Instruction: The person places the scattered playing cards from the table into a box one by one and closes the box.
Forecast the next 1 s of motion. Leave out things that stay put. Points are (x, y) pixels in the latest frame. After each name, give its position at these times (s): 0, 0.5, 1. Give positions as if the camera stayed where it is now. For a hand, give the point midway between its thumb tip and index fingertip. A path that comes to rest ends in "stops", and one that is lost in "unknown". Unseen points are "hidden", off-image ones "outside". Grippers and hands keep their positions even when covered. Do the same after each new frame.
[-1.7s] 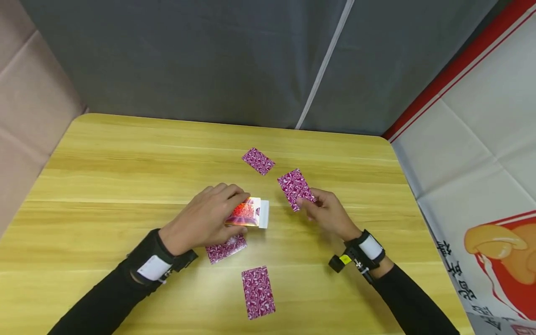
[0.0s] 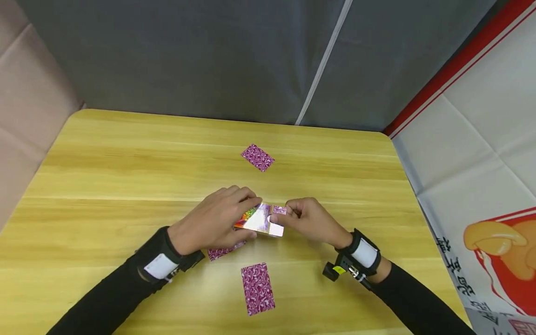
right hand: (286, 223) (291, 212) (285, 212)

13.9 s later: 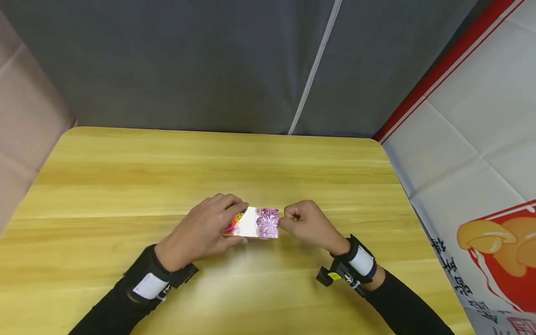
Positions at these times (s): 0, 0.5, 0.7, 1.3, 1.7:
right hand: (293, 226) (274, 225) (272, 229) (266, 234) (285, 223)

